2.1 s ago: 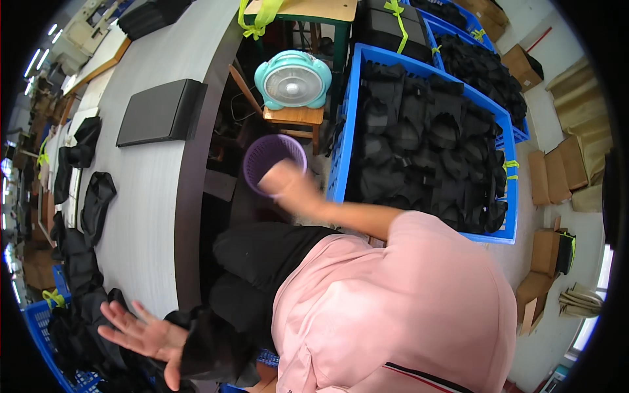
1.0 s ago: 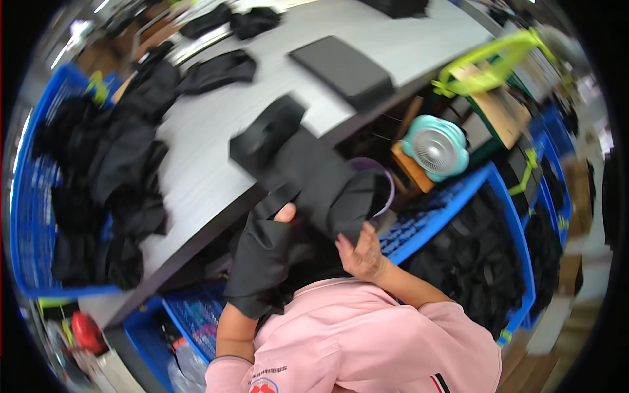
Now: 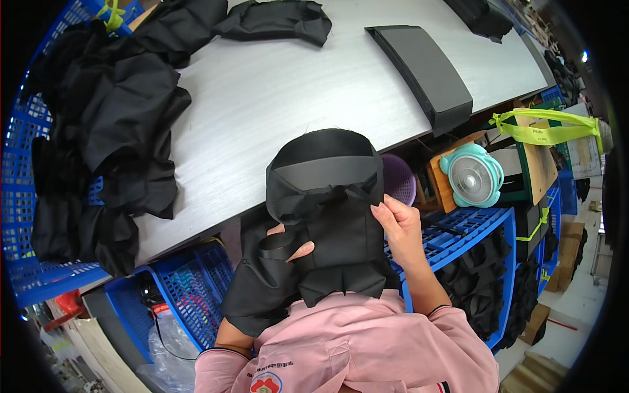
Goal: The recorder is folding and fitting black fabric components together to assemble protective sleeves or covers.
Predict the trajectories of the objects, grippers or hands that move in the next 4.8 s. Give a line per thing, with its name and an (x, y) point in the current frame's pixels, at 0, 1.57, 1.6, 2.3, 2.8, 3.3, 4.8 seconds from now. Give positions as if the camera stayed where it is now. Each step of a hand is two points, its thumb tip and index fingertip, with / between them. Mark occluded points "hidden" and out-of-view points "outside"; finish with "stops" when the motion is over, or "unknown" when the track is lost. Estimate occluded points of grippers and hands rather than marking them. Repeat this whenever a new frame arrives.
black fabric cover with gray insert: (332, 214) (359, 235) (362, 239) (502, 275) hidden hidden hidden
black fabric cover with strap: (259, 283) (272, 288) (273, 290) (252, 275) (280, 262) (300, 226) (316, 209)
left hand: (310, 249)/(320, 235) (325, 259)/(321, 242) (325, 261)/(322, 243) (271, 228)/(284, 217) (297, 211)/(306, 187) (316, 216)/(314, 185) (293, 247)/(284, 246)
right hand: (374, 204)/(384, 220) (364, 222)/(365, 216) (363, 226)/(363, 217) (494, 280)/(493, 279) (427, 229)/(420, 224) (363, 170)/(354, 178) (344, 243)/(341, 241)

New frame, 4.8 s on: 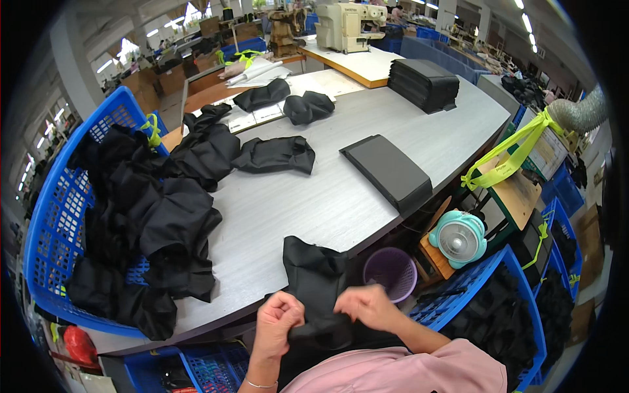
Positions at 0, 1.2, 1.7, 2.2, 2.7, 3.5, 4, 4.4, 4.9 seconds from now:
black fabric cover with strap: (316, 285) (335, 328) (318, 315) (263, 218) (299, 221) (284, 224) (278, 223) stops
dark gray insert panel: (388, 170) (388, 170) (388, 170) (388, 170) (388, 170) (389, 165) (348, 250) (338, 283) (335, 289)
left hand: (303, 310)/(297, 310) (314, 342)/(306, 339) (283, 296)/(279, 286) (242, 268)/(230, 256) (303, 240)/(301, 225) (285, 219)/(274, 203) (345, 283)/(363, 274) (335, 278)/(356, 269) (342, 285)/(348, 279)
right hand: (340, 307)/(339, 307) (341, 359)/(343, 353) (345, 312)/(339, 311) (335, 236)/(335, 223) (336, 264)/(328, 253) (391, 180)/(396, 175) (362, 293)/(361, 283) (371, 309)/(371, 304) (355, 312)/(350, 297)

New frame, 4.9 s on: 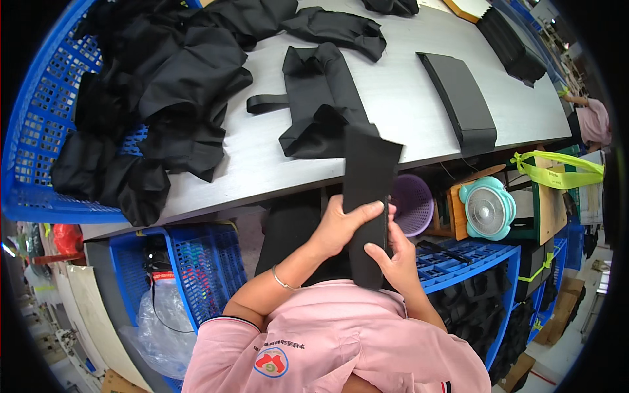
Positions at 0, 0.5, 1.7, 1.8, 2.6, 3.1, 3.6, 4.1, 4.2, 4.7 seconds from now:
black fabric cover with strap: (324, 101) (327, 97) (331, 148) (358, 147) (369, 154) (361, 155) (366, 155) (326, 123) (329, 128) (324, 105)
left hand: (381, 204)/(387, 198) (300, 147)/(292, 134) (369, 240)/(403, 226) (347, 238)/(367, 211) (356, 234)/(363, 214) (349, 229)/(361, 207) (334, 239)/(325, 203) (290, 196)/(296, 193) (295, 195)/(302, 192) (327, 188)/(331, 187)
right hand: (379, 240)/(378, 219) (376, 232)/(376, 212) (357, 191)/(349, 178) (376, 170)/(367, 157) (385, 169)/(375, 156) (384, 176)/(366, 164) (355, 168)/(345, 160) (315, 198)/(312, 188) (319, 186)/(323, 166) (316, 183)/(315, 171)

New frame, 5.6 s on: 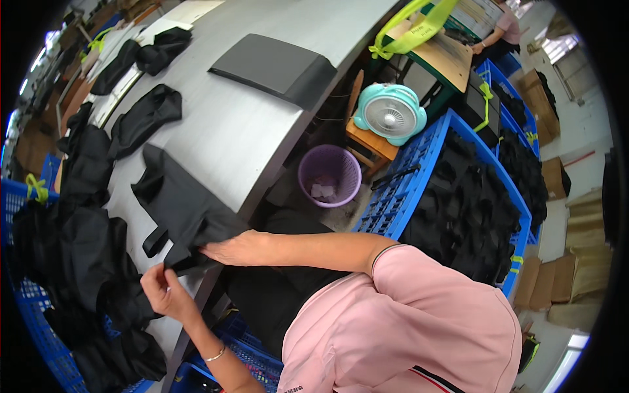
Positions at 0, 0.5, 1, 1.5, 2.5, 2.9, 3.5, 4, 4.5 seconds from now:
black fabric cover with strap: (185, 206) (178, 200) (172, 215) (206, 220) (250, 253) (265, 267) (309, 188) (496, 197) hidden
dark gray insert panel: hidden hidden hidden hidden (243, 207) (269, 228) hidden hidden hidden
left hand: (169, 268)/(166, 264) (211, 235)/(209, 209) (225, 223)/(227, 208) (172, 240)/(147, 233) (239, 279)/(234, 265) (227, 291)/(221, 282) (287, 248)/(283, 224) (248, 256)/(249, 247) (253, 263)/(252, 254)
right hand: (211, 258)/(203, 250) (218, 259)/(206, 251) (214, 257)/(198, 244) (243, 276)/(235, 269) (287, 220)/(266, 212) (318, 242)/(315, 238) (348, 216)/(344, 200) (490, 218)/(491, 216) (496, 222)/(500, 231)

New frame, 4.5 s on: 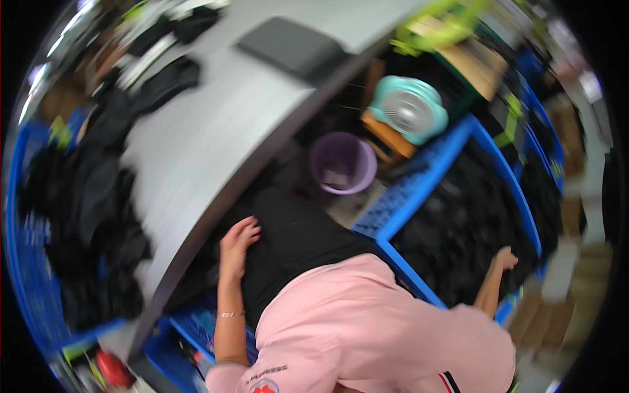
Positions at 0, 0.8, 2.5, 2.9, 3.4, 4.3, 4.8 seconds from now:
black fabric cover with strap: (167, 84) (169, 85) (184, 195) (181, 215) (206, 220) (232, 254) (210, 262)
left hand: (249, 227)/(252, 219) (247, 253)/(241, 239) (148, 196)/(163, 188) (131, 195)/(142, 190) (167, 201)/(167, 196) (207, 202)/(211, 170) (204, 206)/(190, 184)
right hand: (510, 245)/(512, 256) (207, 78)/(199, 72) (191, 211)/(187, 205) (235, 235)/(231, 216) (223, 193)/(215, 187) (232, 249)/(234, 248) (222, 218)/(221, 213)

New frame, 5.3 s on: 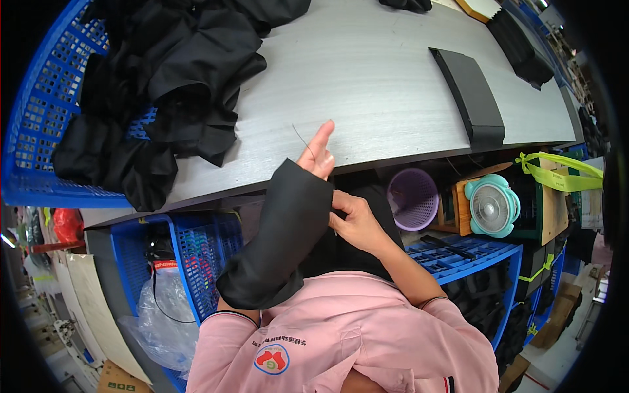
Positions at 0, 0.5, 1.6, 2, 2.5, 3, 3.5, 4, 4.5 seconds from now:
black fabric cover with strap: (280, 236) (349, 189) (325, 108) (345, 109) (338, 104) (345, 94) (339, 85) stops
dark gray insert panel: (471, 94) (471, 94) (471, 94) (471, 94) (471, 94) (471, 94) (471, 94) (472, 91) (426, 150)
left hand: (331, 156)/(326, 128) (326, 223)/(331, 197) (275, 160)/(273, 149) (328, 144)/(321, 123) (339, 138)/(335, 131) (306, 125)/(296, 114) (298, 135)/(278, 114) (309, 159)/(289, 137) (381, 174)/(398, 176)
right hand: (320, 219)/(323, 210) (405, 116)/(389, 115) (418, 99)/(412, 100) (355, 135)/(352, 121) (365, 139)/(366, 130) (381, 128)/(386, 126) (391, 127)/(395, 121) (466, 109)/(477, 104) (415, 183)/(422, 181)

